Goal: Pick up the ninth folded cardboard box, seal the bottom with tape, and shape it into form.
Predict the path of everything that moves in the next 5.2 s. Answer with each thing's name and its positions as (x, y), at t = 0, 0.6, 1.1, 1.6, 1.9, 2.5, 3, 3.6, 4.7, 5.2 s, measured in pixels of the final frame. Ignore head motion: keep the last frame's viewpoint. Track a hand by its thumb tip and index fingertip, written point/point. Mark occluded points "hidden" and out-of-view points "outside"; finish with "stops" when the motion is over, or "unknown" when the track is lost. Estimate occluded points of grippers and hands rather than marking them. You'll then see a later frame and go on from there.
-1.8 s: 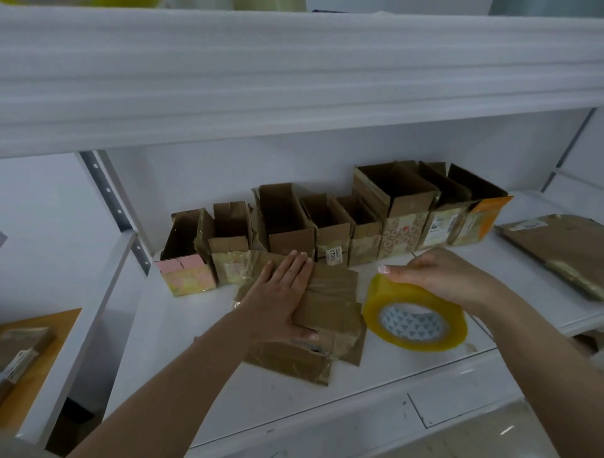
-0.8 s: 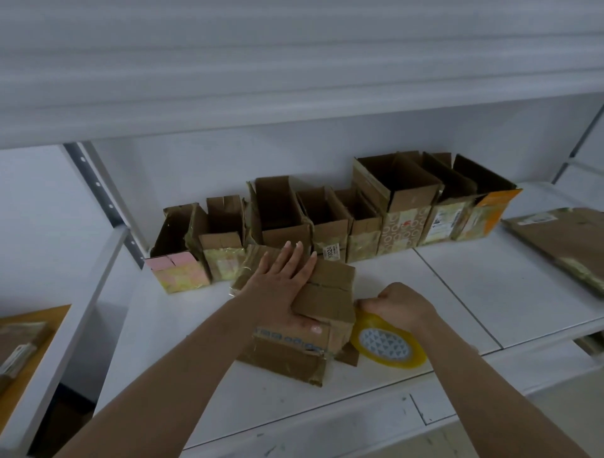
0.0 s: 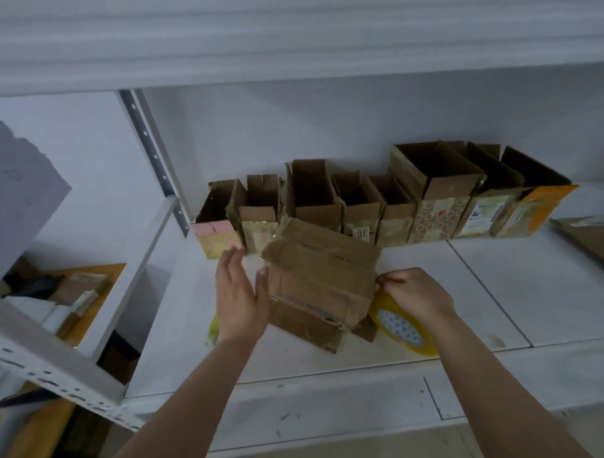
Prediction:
brown cardboard box: (318, 281) (318, 281) (311, 266) (316, 269) (318, 266) (320, 267) (324, 266) (322, 268) (324, 316) (324, 316)
yellow tape roll: (402, 324) (401, 325) (403, 321) (434, 338) (448, 344) (435, 342) (435, 341) (434, 340) (417, 314) (413, 289)
yellow utility knife: (213, 330) (217, 313) (391, 233) (379, 234) (395, 247) hidden hidden (383, 272) (363, 250) (335, 232)
left hand: (261, 267)/(241, 249) (211, 320)/(209, 321) (387, 225)/(388, 253) (375, 234)/(378, 259) (391, 245)/(389, 270) (390, 282)/(378, 273) (388, 271)/(370, 241) (371, 288)/(370, 241) (413, 258)/(385, 264) (355, 227)/(361, 246)
right hand: (380, 276)/(370, 279) (376, 279)/(370, 278) (379, 281)/(372, 288) (401, 294)/(408, 290) (410, 293)/(406, 302) (409, 294)/(412, 297) (407, 294)/(410, 296) (420, 293)/(420, 298) (393, 251)/(379, 253) (443, 259)/(407, 231)

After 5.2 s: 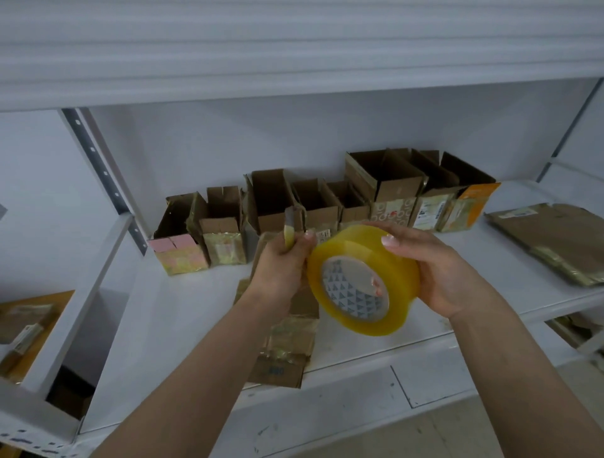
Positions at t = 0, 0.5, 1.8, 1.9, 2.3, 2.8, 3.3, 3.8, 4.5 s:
brown cardboard box: (288, 316) (288, 316) (261, 299) (261, 300) (267, 301) (263, 302) (269, 292) (275, 292) (282, 290)
yellow tape roll: (362, 280) (366, 313) (349, 356) (348, 356) (351, 357) (352, 358) (368, 359) (377, 352) (381, 377)
yellow utility knife: (289, 234) (211, 273) (216, 338) (220, 337) (221, 340) (316, 272) (302, 275) (318, 297) (332, 316)
left hand: (311, 230)/(317, 247) (234, 267)/(227, 291) (232, 335)/(236, 353) (237, 337)/(237, 353) (241, 333)/(239, 350) (313, 270)/(313, 298) (300, 272)/(299, 300) (314, 290)/(301, 316) (332, 306)/(309, 321)
right hand: (381, 250)/(355, 229) (355, 277)/(347, 268) (306, 315)/(323, 316) (307, 314)/(323, 316) (313, 312)/(328, 313) (314, 312)/(327, 315) (326, 321)/(328, 314) (341, 317)/(334, 315) (347, 316)/(355, 336)

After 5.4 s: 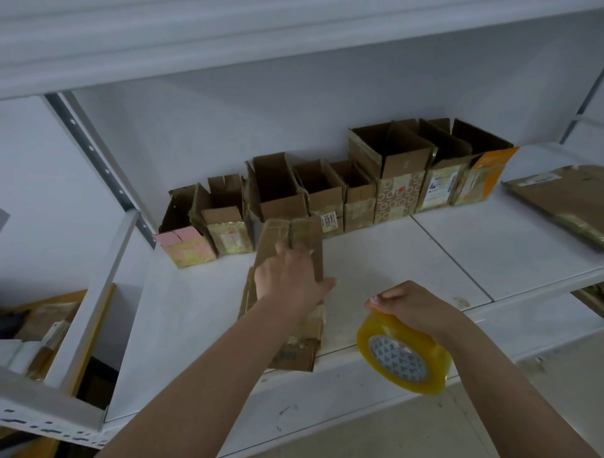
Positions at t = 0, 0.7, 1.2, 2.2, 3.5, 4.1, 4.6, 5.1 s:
brown cardboard box: (288, 288) (294, 294) (289, 296) (251, 293) stops
yellow tape roll: (402, 353) (413, 343) (435, 343) (355, 330) (331, 336) (382, 323) (381, 325) (360, 341)
yellow utility knife: hidden (324, 284) (302, 291) (298, 262) (227, 261) (162, 304) (176, 322) (204, 329)
left hand: (333, 275)/(298, 254) (345, 300)/(331, 249) (305, 317)/(323, 271) (343, 275)/(318, 274) (255, 257)/(247, 276) (189, 294)/(189, 316) (201, 309)/(200, 335) (225, 313)/(229, 342)
right hand: (366, 297)/(363, 304) (377, 290)/(373, 299) (403, 286)/(398, 295) (327, 275)/(313, 281) (346, 305)/(320, 290) (335, 286)/(349, 276) (325, 296)/(346, 285) (307, 313)/(330, 298)

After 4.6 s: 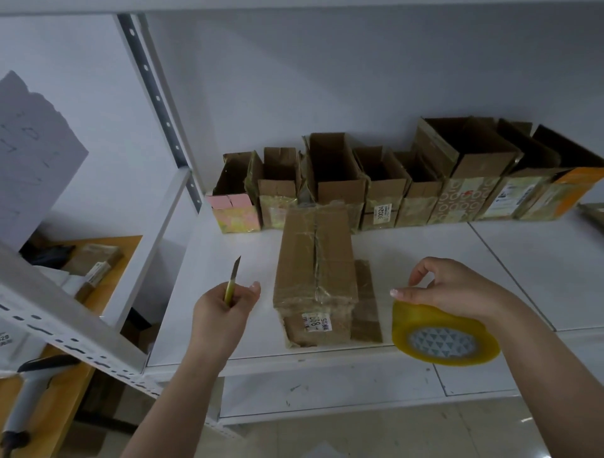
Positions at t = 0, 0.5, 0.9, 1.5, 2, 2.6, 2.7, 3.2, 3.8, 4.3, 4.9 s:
brown cardboard box: (316, 274) (316, 274) (316, 274) (328, 272) (332, 266) (332, 272) (327, 272) (324, 269) (319, 268) stops
yellow tape roll: (444, 333) (411, 343) (408, 342) (436, 348) (448, 345) (453, 358) (453, 357) (463, 350) (450, 324) (452, 293) (450, 281)
yellow utility knife: (230, 287) (255, 299) (242, 285) (378, 263) (394, 298) (366, 257) (374, 261) (387, 257) (406, 251) (407, 240) (334, 232)
left hand: (256, 279)/(250, 304) (279, 288)/(276, 316) (264, 268)/(258, 287) (376, 261)/(364, 293) (389, 289)/(359, 306) (374, 283)/(359, 269) (363, 286)/(359, 259) (353, 285)/(357, 256) (417, 266)/(406, 274) (427, 249)/(416, 263) (351, 227)/(356, 234)
right hand: (387, 291)/(406, 284) (359, 304)/(382, 293) (355, 301)/(378, 293) (385, 298)/(386, 292) (400, 294)/(390, 296) (414, 301)/(408, 305) (414, 299)/(408, 304) (428, 284)/(420, 286) (427, 260)/(411, 257) (447, 239)/(442, 240) (445, 256)/(459, 255)

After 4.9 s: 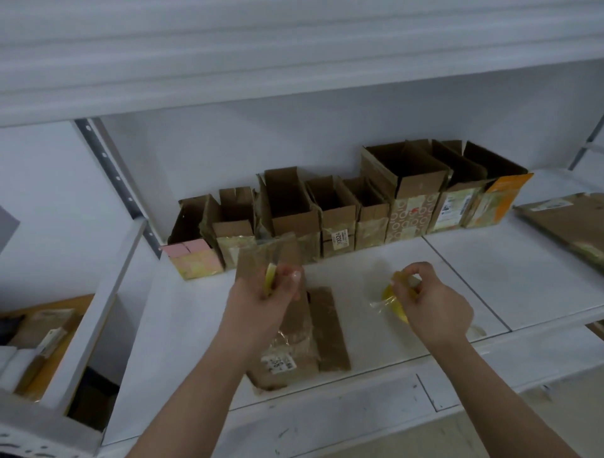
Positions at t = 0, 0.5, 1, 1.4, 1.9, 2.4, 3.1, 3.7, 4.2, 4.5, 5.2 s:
brown cardboard box: (281, 312) (281, 312) (281, 312) (270, 310) (275, 310) (275, 309) (273, 319) (278, 351) (271, 355) (258, 348) (268, 351)
yellow tape roll: (401, 300) (398, 308) (361, 330) stops
yellow utility knife: (270, 277) (181, 336) (170, 355) (157, 378) stops
left hand: (293, 266)/(299, 272) (180, 342)/(184, 338) (227, 320)/(224, 292) (265, 352)/(254, 306) (265, 349)/(245, 301) (273, 356)/(245, 310) (243, 311)/(229, 274) (229, 282)/(256, 266) (235, 287)/(249, 262) (216, 283)/(229, 276) (212, 289)/(228, 273)
right hand: (395, 276)/(408, 273) (376, 297)/(397, 299) (337, 303)/(318, 273) (278, 353)/(279, 297) (290, 346)/(291, 303) (285, 343)/(294, 304) (273, 320)/(286, 280) (286, 307)/(291, 290) (280, 314)/(288, 289) (275, 319)/(302, 254) (305, 280)/(322, 312)

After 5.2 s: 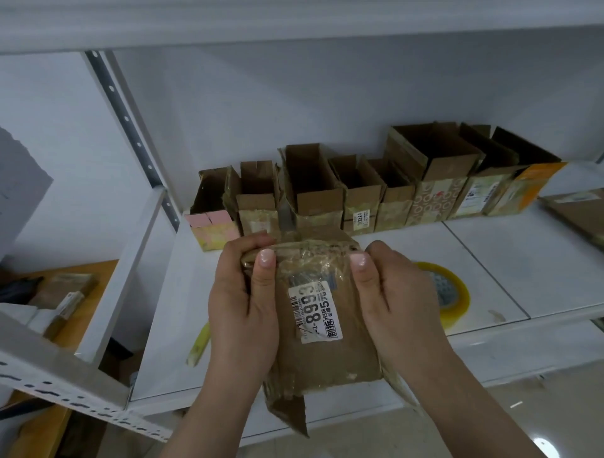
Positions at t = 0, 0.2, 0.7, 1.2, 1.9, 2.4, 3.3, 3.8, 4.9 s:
brown cardboard box: (316, 316) (320, 313) (315, 316) (307, 319) (297, 332) (263, 348) (313, 292) (323, 298) (328, 316)
left hand: (264, 252)/(275, 238) (272, 252)/(278, 238) (280, 259)/(285, 241) (286, 263)/(295, 250) (252, 264)/(276, 246) (252, 239)/(276, 258) (283, 278)/(298, 263) (320, 328)/(309, 284) (309, 278)/(319, 259)
right hand: (360, 248)/(367, 283) (360, 241)/(367, 274) (351, 242)/(374, 281) (326, 275)/(319, 251) (367, 264)/(349, 227) (356, 391)/(321, 259) (342, 279)/(332, 262) (336, 323)/(344, 276) (353, 298)/(354, 252)

